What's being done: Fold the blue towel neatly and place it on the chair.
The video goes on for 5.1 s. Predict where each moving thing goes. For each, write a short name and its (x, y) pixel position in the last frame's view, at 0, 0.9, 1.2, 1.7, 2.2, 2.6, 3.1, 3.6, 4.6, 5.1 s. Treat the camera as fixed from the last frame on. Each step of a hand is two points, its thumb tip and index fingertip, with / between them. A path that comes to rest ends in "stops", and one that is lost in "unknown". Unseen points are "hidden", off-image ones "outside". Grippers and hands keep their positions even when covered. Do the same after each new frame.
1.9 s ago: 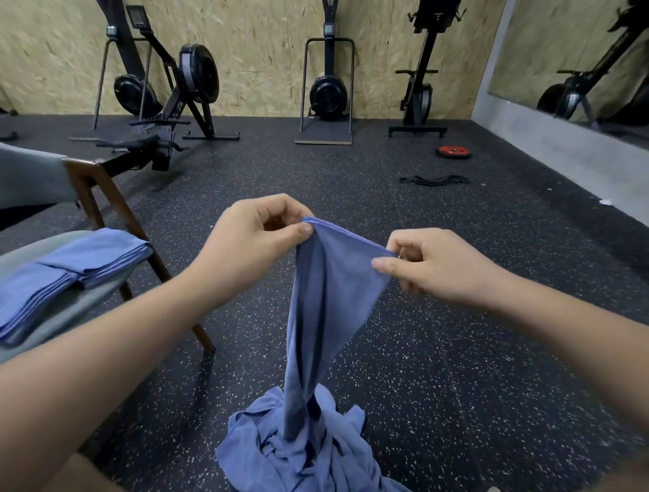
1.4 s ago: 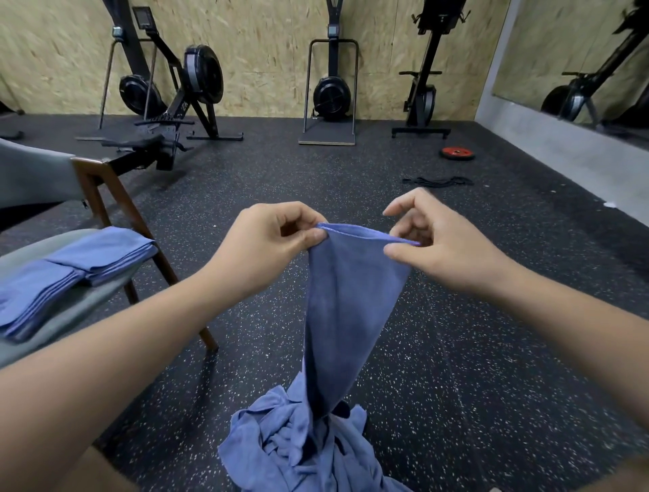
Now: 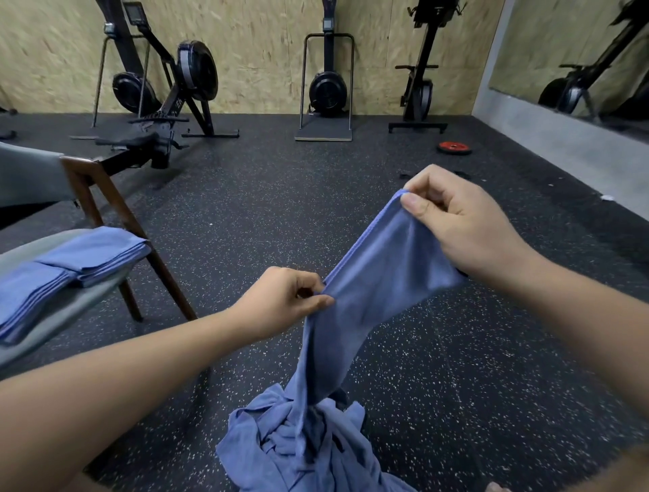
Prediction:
blue towel: (360, 294) (344, 324) (355, 327) (354, 281) (348, 321) (362, 348) (374, 328) (370, 299) (380, 299) (377, 301)
left hand: (330, 301)/(314, 308) (344, 295)/(334, 299) (333, 331)/(313, 327) (268, 284)/(270, 287) (304, 288)/(305, 296) (342, 307)/(332, 314) (307, 303)/(298, 304) (283, 279)/(271, 286) (291, 261)/(266, 265) (284, 264)/(277, 267)
right hand: (406, 201)/(405, 208) (354, 294)/(363, 292) (366, 278)/(373, 278) (409, 249)/(416, 251) (373, 302)/(382, 280) (351, 325)/(357, 309) (375, 293)/(377, 292) (397, 270)/(400, 270) stops

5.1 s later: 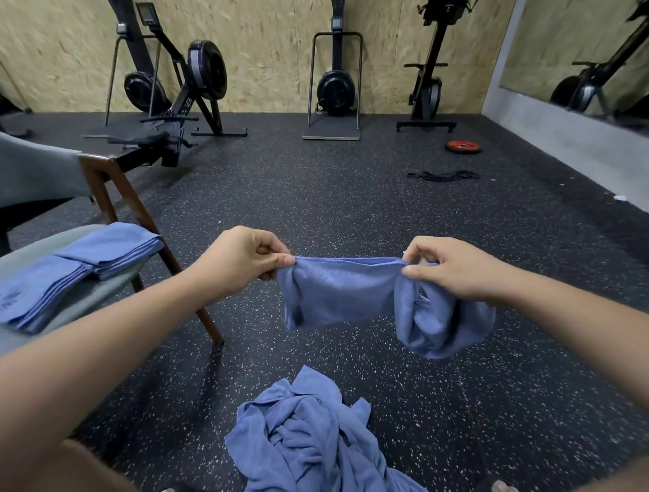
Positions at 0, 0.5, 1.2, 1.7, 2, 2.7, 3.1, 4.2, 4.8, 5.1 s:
blue towel: (385, 296) (342, 344) (333, 333) (349, 324) (365, 318) (363, 310) (362, 301) (386, 307) (383, 310) (350, 310)
left hand: (294, 259)/(288, 263) (320, 288)/(310, 292) (352, 280)/(336, 283) (335, 286)/(341, 262) (320, 280)/(323, 269) (310, 275)/(312, 253) (296, 278)/(304, 264) (339, 287)/(334, 289) (320, 290)/(308, 286) (305, 290)/(299, 285)
right hand: (405, 271)/(411, 270) (363, 292)/(359, 287) (365, 292)/(349, 280) (362, 278)/(362, 280) (377, 255)/(384, 256) (379, 251)/(387, 254) (378, 251)/(384, 253) (387, 247)/(395, 249) (392, 257)/(393, 255) (390, 274)/(392, 273)

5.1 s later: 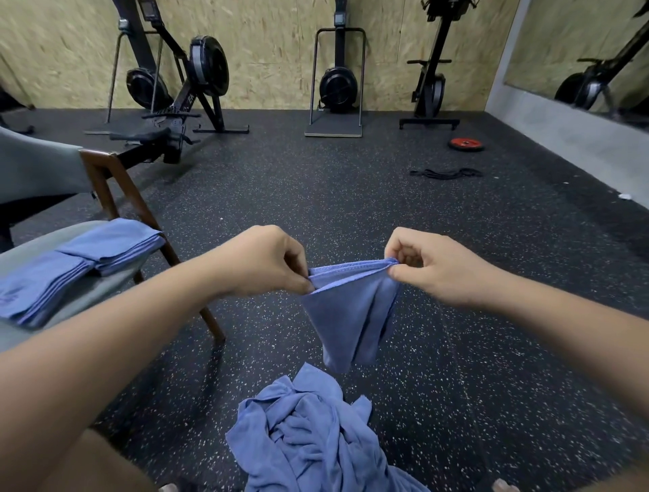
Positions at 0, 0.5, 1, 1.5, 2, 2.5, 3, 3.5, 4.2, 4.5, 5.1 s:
blue towel: (352, 307) (354, 320) (341, 318) (374, 318) (396, 270) (388, 256) (392, 258) (383, 244) (370, 238) (369, 245) (352, 299)
left hand: (307, 287)/(301, 282) (305, 270)/(320, 273) (338, 281)/(338, 268) (358, 272)/(330, 268) (342, 299)/(328, 298) (323, 230)/(325, 244) (332, 274)/(296, 289) (309, 251)/(280, 270) (291, 223)/(280, 216) (292, 217)/(280, 226) (353, 244)/(348, 251)
right hand: (393, 272)/(394, 270) (402, 265)/(390, 268) (384, 290)/(365, 266) (361, 259)/(370, 255) (400, 204)/(410, 207) (436, 189)/(444, 196) (444, 179)/(453, 188) (447, 176)/(456, 183) (455, 178)/(463, 186) (443, 191)/(452, 202) (362, 251)/(368, 251)

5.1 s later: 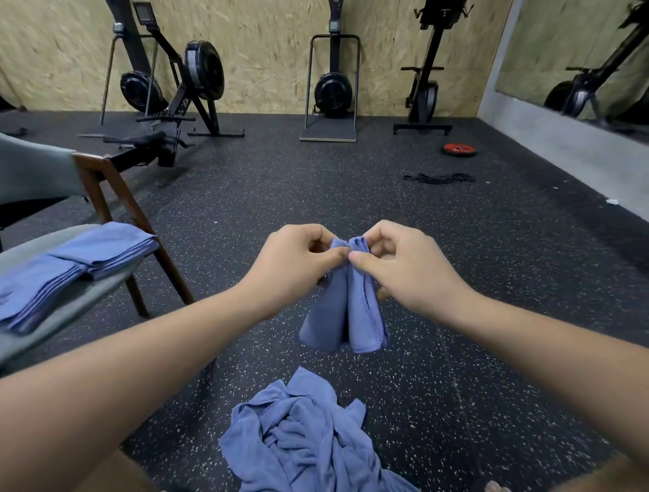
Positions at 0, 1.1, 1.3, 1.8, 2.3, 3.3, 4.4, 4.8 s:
blue towel: (345, 302) (364, 287) (362, 273) (382, 273) (382, 274) (183, 261) (110, 239) (99, 238)
left hand: (346, 248)/(341, 255) (332, 304)/(338, 279) (326, 283)/(315, 279) (385, 310)/(358, 282) (374, 314)/(357, 271) (173, 222)/(163, 233) (97, 225)/(88, 219) (169, 241)/(170, 241)
right hand: (354, 255)/(360, 255) (371, 271)/(385, 268) (377, 255)/(392, 256) (375, 248)/(371, 215) (383, 245)/(381, 243) (221, 262)/(231, 257) (131, 248)/(141, 253) (194, 269)/(203, 271)

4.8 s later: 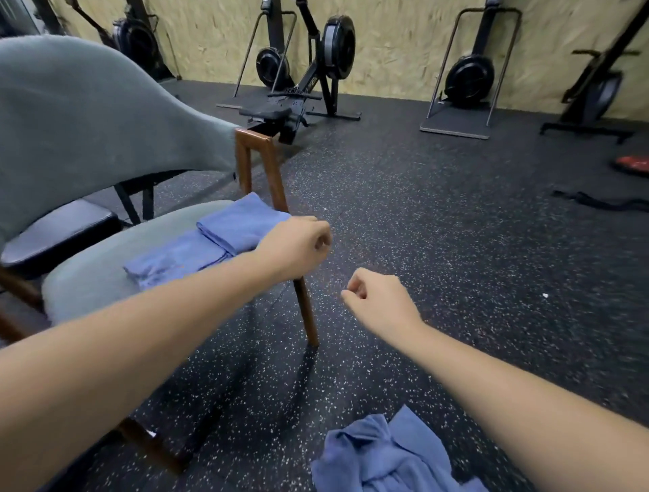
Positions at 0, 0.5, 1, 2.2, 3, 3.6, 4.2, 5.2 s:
blue towel: hidden hidden outside (526, 441) outside outside outside outside
left hand: (321, 248)/(322, 248) (409, 439)/(406, 430) outside (521, 379)/(508, 356) (608, 332)/(550, 354) outside/(628, 388) outside/(583, 384) (481, 278)/(481, 288)
right hand: (344, 290)/(352, 294) (448, 455)/(456, 459) outside (645, 393)/(642, 409) outside outside outside outside

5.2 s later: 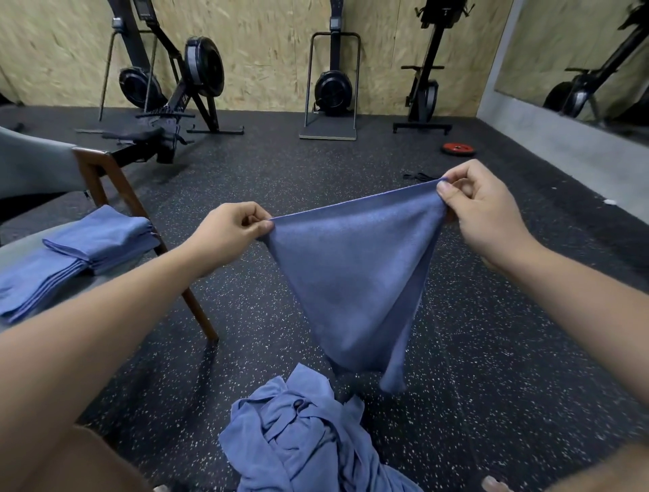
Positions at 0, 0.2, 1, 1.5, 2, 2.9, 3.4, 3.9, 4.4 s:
blue towel: (360, 276) (361, 280) (349, 324) (337, 327) (336, 305) (333, 320) (336, 321) (337, 325) (334, 312)
left hand: (269, 224)/(268, 230) (283, 211)/(282, 222) (349, 229)/(352, 234) (345, 220)/(341, 225) (335, 220)/(338, 213) (326, 236)/(333, 232) (330, 246)/(335, 244) (337, 250)/(342, 250) (315, 231)/(322, 229)
right hand: (441, 183)/(440, 187) (440, 183)/(439, 187) (365, 229)/(375, 236) (378, 242)/(347, 231) (365, 240)/(357, 223) (374, 302)/(390, 294) (389, 297)/(396, 295) (393, 276)/(399, 286) (397, 262)/(404, 259)

